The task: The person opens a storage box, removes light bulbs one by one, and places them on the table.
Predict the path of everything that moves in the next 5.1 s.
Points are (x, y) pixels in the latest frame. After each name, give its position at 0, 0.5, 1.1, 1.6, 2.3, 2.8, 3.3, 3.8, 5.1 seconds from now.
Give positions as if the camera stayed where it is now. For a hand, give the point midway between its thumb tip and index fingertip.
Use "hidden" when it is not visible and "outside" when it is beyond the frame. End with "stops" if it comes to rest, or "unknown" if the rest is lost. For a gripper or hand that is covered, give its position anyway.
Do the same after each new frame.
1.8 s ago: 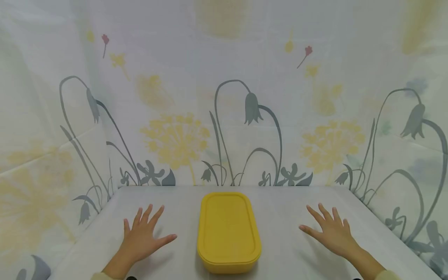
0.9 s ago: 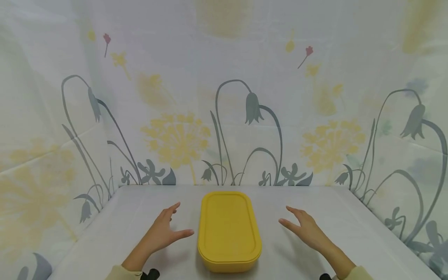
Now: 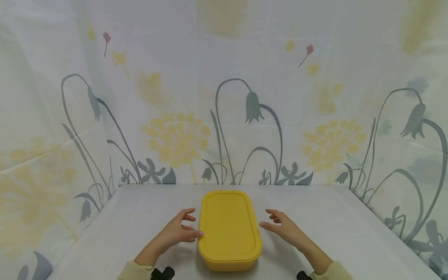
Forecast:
yellow plastic box lid: (229, 226) (229, 226) (228, 226) (229, 225) (228, 222) (227, 215) (218, 209) (205, 206) (167, 212)
left hand: (202, 220) (207, 222) (207, 222) (207, 221) (206, 218) (203, 213) (192, 207) (180, 204) (140, 211)
right hand: (265, 216) (258, 217) (254, 222) (254, 221) (254, 218) (255, 212) (246, 208) (235, 205) (197, 216)

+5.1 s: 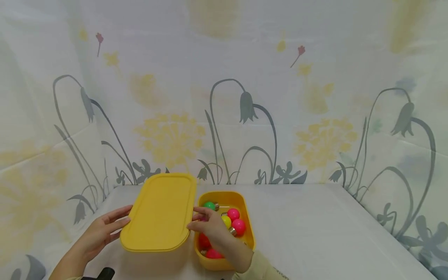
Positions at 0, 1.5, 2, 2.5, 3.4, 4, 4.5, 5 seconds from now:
yellow plastic box lid: (161, 212) (139, 233) (142, 237) stops
left hand: (135, 211) (115, 234) (114, 241) (118, 241) (162, 219) (192, 223) (201, 226) (203, 227)
right hand: (192, 216) (167, 238) (168, 245) (167, 240) (182, 207) (198, 194) (208, 191) (213, 191)

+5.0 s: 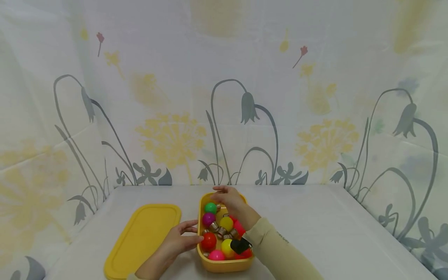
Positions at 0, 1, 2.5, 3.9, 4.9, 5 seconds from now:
green light bulb: (211, 208) (211, 208) (210, 209) (212, 200) (235, 198) (238, 198)
right hand: (214, 192) (218, 204) (213, 209) (215, 200) (237, 197) (240, 197)

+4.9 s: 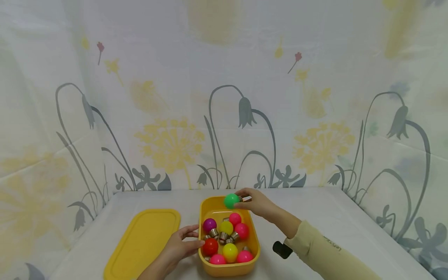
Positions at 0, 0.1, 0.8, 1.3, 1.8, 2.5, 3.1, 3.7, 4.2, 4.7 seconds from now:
green light bulb: (233, 201) (237, 200) (258, 203) (265, 207) (263, 211) (262, 214) (267, 219) stops
right hand: (236, 200) (239, 200) (260, 203) (266, 207) (266, 210) (264, 213) (269, 209) (265, 204) (257, 201) (250, 198)

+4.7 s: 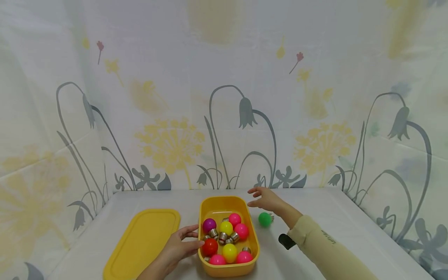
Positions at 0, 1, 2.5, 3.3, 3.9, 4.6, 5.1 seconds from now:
purple light bulb: (211, 227) (211, 227) (209, 226) (208, 220) (215, 213) (228, 207) (241, 210)
right hand: (250, 198) (222, 196) (211, 224) (210, 216) (217, 210) (230, 204) (243, 208)

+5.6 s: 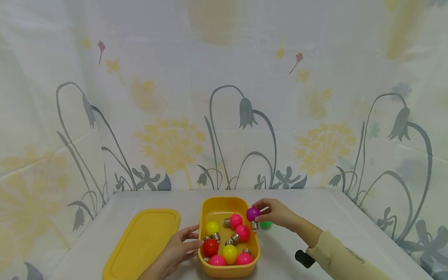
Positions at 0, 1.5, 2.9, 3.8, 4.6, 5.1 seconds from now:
purple light bulb: (253, 216) (280, 217) (279, 221) stops
right hand: (254, 212) (282, 214) (281, 217) (284, 209) (268, 200) (259, 198)

